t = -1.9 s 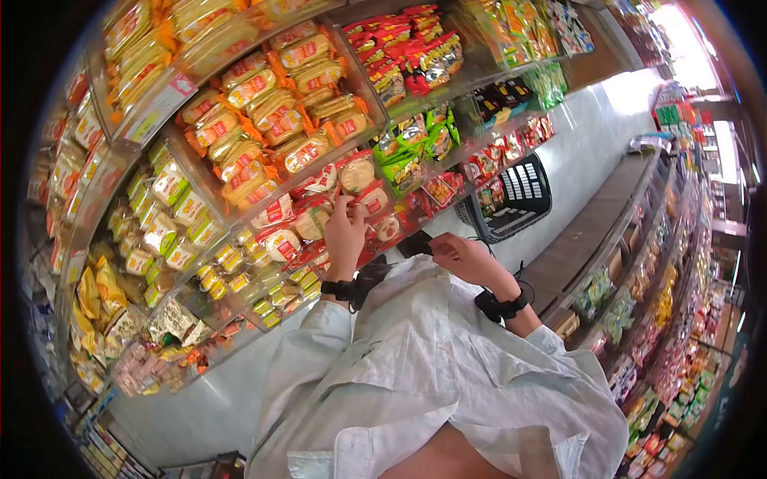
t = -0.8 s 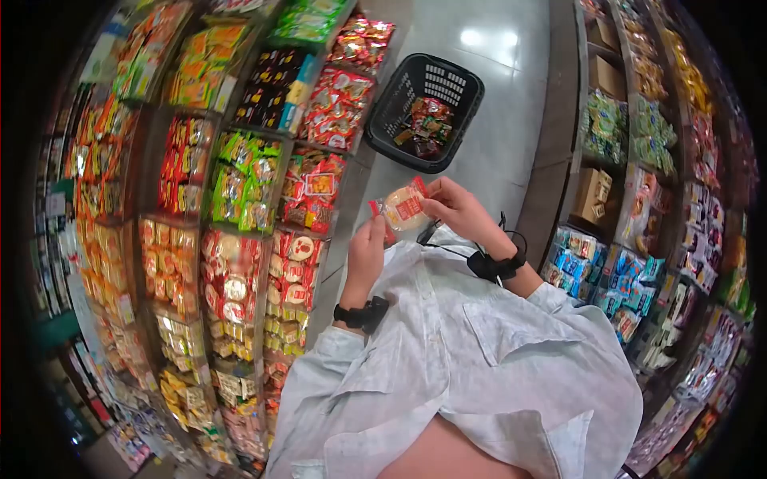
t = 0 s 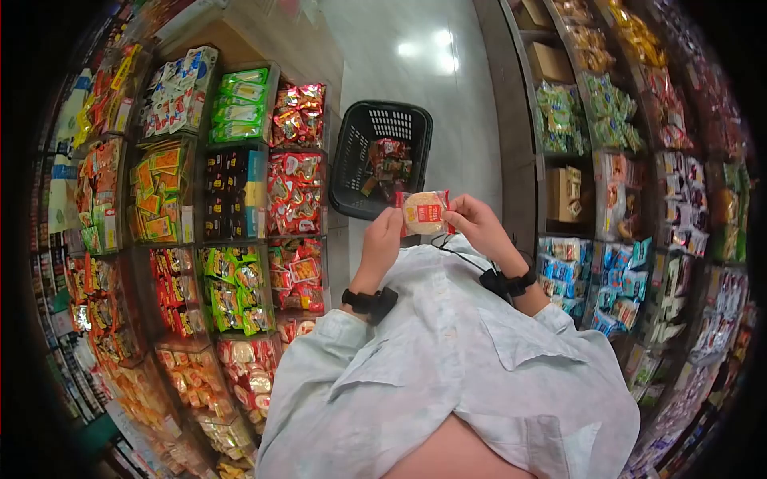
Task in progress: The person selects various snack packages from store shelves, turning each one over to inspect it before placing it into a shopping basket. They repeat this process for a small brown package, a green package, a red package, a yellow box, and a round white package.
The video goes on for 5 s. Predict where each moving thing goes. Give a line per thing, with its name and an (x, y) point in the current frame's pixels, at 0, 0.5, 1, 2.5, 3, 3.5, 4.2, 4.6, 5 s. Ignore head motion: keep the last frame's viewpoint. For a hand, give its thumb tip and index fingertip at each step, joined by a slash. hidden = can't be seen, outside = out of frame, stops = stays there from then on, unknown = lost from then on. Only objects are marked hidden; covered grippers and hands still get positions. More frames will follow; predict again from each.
round rice cracker pack with red edges: (424, 213) (368, 161) hidden hidden hidden hidden hidden hidden hidden
left hand: (398, 211)/(400, 224) (343, 171)/(353, 184) (364, 144)/(370, 147) (438, 339)/(429, 338) (395, 370)/(390, 370) (315, 378)/(315, 378) (262, 407)/(253, 409) (255, 409)/(250, 405) (259, 413)/(259, 413)
right hand: (445, 215)/(446, 216) (391, 154)/(391, 147) (401, 90)/(397, 96) (364, 303)/(371, 304) (319, 359)/(323, 356) (272, 378)/(276, 375) (253, 397)/(252, 390) (256, 408)/(247, 398) (261, 406)/(260, 403)

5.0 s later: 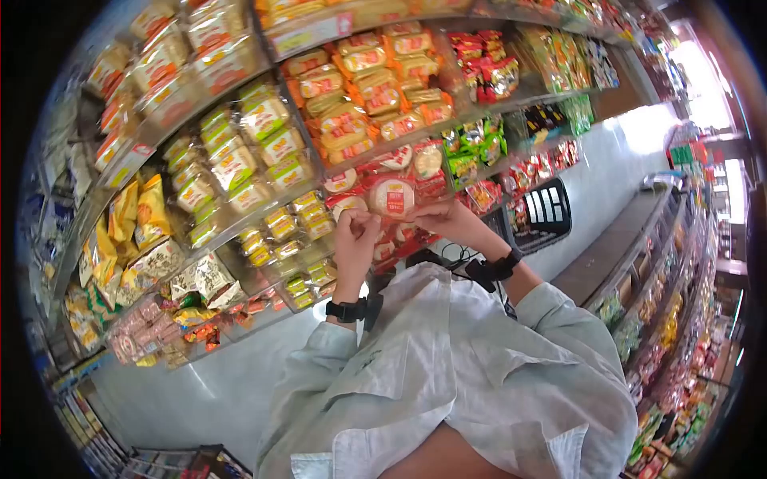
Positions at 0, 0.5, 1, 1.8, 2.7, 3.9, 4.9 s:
round rice cracker pack with red edges: (393, 198) (500, 227) (559, 278) (596, 255) hidden hidden hidden
left hand: (377, 219)/(369, 218) (498, 248)/(496, 225) (567, 298)/(580, 264) (604, 260)/(612, 238) (602, 264)/(599, 257) (466, 352)/(459, 346) (428, 260)/(414, 247)
right hand: (417, 223)/(409, 217) (526, 258)/(523, 255) (582, 299)/(593, 271) (611, 268)/(619, 251) (616, 249)/(613, 242) (527, 306)/(518, 297) (415, 220)/(403, 204)

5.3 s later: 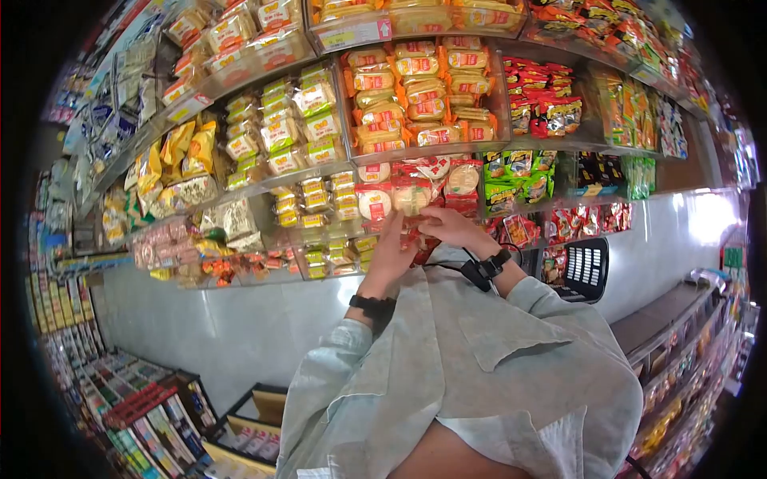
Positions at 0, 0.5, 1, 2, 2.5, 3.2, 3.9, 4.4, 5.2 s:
round rice cracker pack with red edges: (411, 196) (408, 203) (426, 228) (534, 367) (573, 359) (607, 320) (635, 311) hidden hidden
left hand: (412, 240)/(398, 210) (413, 251)/(407, 213) (423, 239)/(422, 226) (545, 351)/(536, 354) (586, 348)/(579, 345) (614, 306)/(606, 307) (643, 304)/(637, 301) (639, 307)/(634, 307) (590, 329)/(587, 323)
right hand: (418, 231)/(421, 216) (413, 237)/(414, 226) (412, 282)/(413, 258) (563, 364)/(562, 359) (593, 358)/(592, 358) (622, 311)/(621, 311) (643, 324)/(643, 320) (648, 316)/(647, 311) (613, 322)/(613, 313)

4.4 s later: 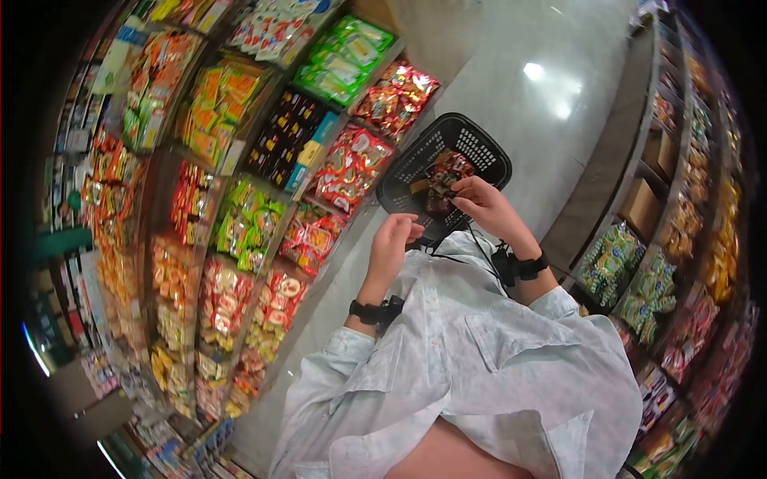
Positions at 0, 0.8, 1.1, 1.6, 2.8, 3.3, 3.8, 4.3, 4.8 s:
small dark brown snack pack: hidden hidden hidden hidden (262, 156) (247, 285) (287, 338) (333, 331) (414, 258)
left hand: (405, 220)/(415, 218) (364, 298)/(366, 290) (322, 329)/(326, 319) (306, 312)/(310, 306) (283, 235)/(283, 230) (246, 292)/(249, 280) (292, 340)/(289, 331) (331, 334)/(329, 323) (412, 277)/(404, 257)
right hand: (458, 201)/(456, 192) (361, 283)/(361, 271) (316, 310)/(314, 300) (281, 265)/(282, 259) (274, 167)/(273, 155) (255, 290)/(256, 287) (296, 351)/(289, 345) (342, 351)/(329, 330) (432, 269)/(425, 247)

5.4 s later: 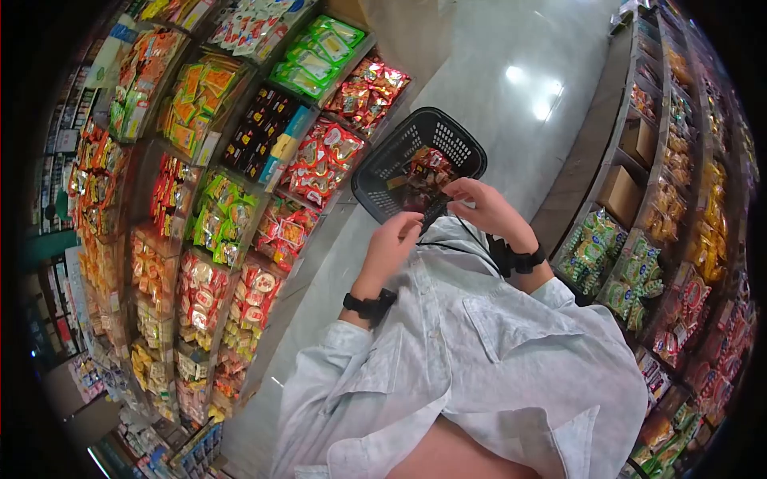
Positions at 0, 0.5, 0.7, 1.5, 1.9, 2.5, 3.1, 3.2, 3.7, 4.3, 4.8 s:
flat orange and green snack packet: hidden hidden hidden (181, 136) (181, 136) (178, 139) (169, 163) (166, 163) (190, 188) (243, 291) (286, 281)
left hand: (418, 229)/(420, 216) (335, 284)/(336, 274) (312, 305)/(312, 296) (262, 271)/(261, 263) (210, 199)/(199, 189) (194, 149)/(182, 147) (186, 160)/(174, 155) (185, 166)/(173, 160) (184, 218)/(185, 211) (242, 308)/(233, 312) (282, 303)/(276, 310)
right hand: (451, 206)/(447, 190) (349, 266)/(344, 252) (317, 293)/(313, 279) (235, 230)/(234, 225) (187, 152)/(179, 147) (197, 150)/(184, 140) (189, 173)/(176, 164) (187, 174)/(175, 167) (186, 192)/(187, 186) (239, 304)/(241, 294) (289, 302)/(293, 295)

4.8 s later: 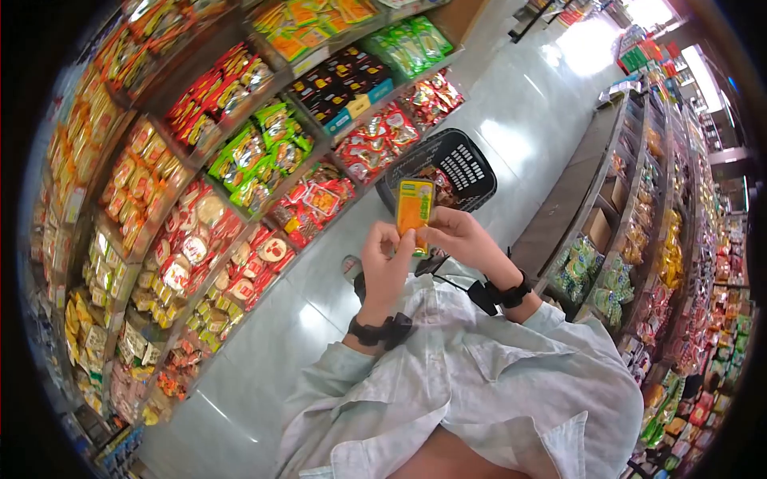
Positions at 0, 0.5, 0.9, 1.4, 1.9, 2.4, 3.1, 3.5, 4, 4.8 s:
flat orange and green snack packet: (415, 212) (406, 191) (406, 191) (406, 191) (406, 191) hidden hidden hidden hidden hidden
flat orange and green snack packet: (288, 46) (288, 46) (288, 46) (288, 46) (288, 46) (288, 46) (288, 46) (282, 45) (283, 45) (275, 120)
left hand: (410, 234)/(396, 242) (535, 227)/(533, 223) (540, 231)/(537, 229) (503, 252)/(496, 250) (392, 282)/(388, 279) (351, 255)/(344, 234) (324, 87)/(309, 70) (317, 53)/(296, 46) (318, 52)/(298, 43) (311, 121)/(309, 109)
right hand: (423, 232)/(417, 229) (548, 219)/(536, 213) (550, 223)/(542, 222) (507, 244)/(498, 240) (396, 280)/(386, 269) (341, 235)/(338, 225) (321, 52)/(311, 41) (315, 55)/(301, 40) (310, 54)/(296, 38) (321, 112)/(318, 110)

